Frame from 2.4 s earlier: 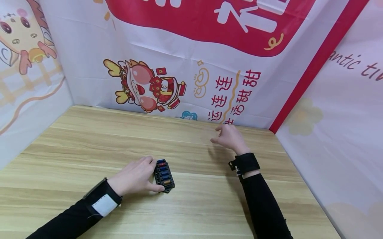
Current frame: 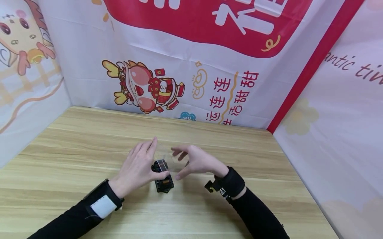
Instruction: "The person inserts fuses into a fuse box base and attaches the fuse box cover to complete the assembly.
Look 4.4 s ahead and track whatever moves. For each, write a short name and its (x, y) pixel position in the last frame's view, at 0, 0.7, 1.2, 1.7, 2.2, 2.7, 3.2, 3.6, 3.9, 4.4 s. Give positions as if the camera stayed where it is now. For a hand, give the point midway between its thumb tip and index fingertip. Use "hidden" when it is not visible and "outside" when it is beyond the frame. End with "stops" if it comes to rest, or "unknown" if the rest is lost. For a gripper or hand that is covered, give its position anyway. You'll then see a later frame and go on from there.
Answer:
clear plastic fuse box cover: (168, 161) (169, 160) (170, 160) (166, 167) (164, 171) stops
left hand: (160, 156) (164, 157) (165, 158) (162, 163) (161, 167) (161, 169) stops
right hand: (170, 162) (170, 155) (169, 156) (166, 161) (164, 165) (164, 167) stops

